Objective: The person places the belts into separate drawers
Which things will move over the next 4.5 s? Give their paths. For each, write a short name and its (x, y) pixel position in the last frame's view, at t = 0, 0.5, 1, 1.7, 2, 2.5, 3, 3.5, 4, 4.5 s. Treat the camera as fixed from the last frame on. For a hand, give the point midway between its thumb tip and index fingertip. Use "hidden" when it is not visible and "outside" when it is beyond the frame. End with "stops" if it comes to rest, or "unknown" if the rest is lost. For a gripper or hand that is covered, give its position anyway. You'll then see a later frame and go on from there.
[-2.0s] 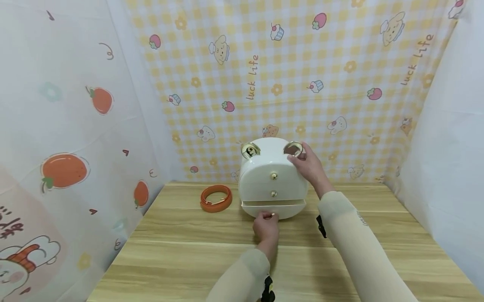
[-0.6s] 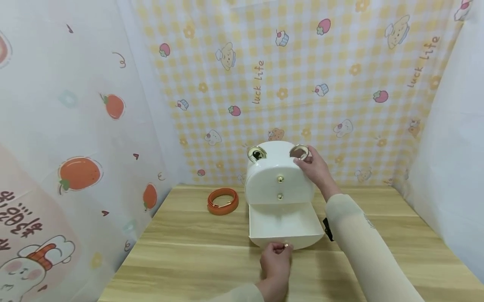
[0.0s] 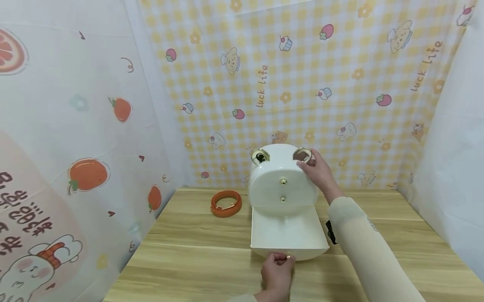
left hand: (290, 259) (288, 259) (279, 247) (238, 209) (226, 207) (214, 206) (212, 204) stops

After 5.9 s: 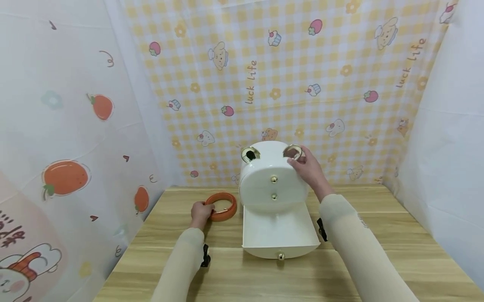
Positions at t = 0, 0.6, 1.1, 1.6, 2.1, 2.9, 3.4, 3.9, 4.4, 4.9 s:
coiled orange belt: (221, 206) (222, 209) (222, 209) (222, 210) (221, 210) (217, 211) (214, 213) (219, 217) (229, 219) (240, 221)
left hand: (208, 208) (206, 206) (207, 207) (207, 207) (206, 206) (202, 206) (200, 207) (207, 209) (216, 209) (228, 211)

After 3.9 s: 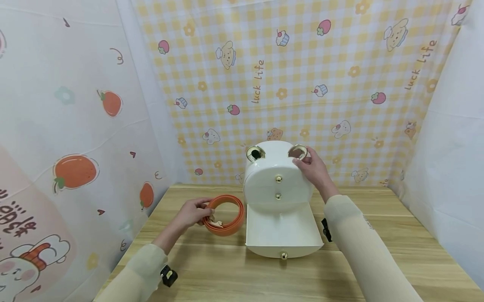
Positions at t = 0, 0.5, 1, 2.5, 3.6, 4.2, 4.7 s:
coiled orange belt: (224, 215) (233, 218) (245, 220) (277, 223) (279, 225) (282, 225) (288, 227)
left hand: (212, 207) (220, 207) (233, 210) (264, 214) (267, 217) (269, 220) (274, 222)

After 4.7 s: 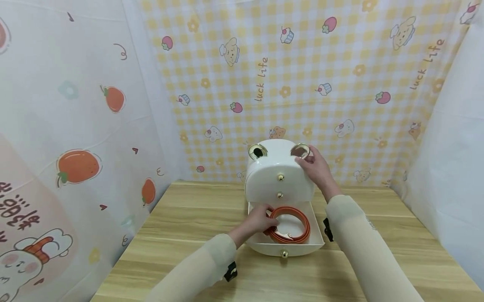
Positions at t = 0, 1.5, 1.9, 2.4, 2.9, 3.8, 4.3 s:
left hand: (275, 221) (269, 217) (267, 213) (266, 210) (273, 226) (283, 261) (282, 260)

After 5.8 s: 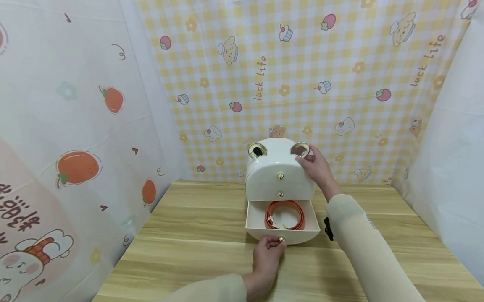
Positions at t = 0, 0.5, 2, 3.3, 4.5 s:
white drawer with gold knob: (282, 224) (282, 220) (281, 211) (280, 207) (279, 205)
left hand: (282, 244) (283, 237) (281, 221) (279, 213) (279, 211)

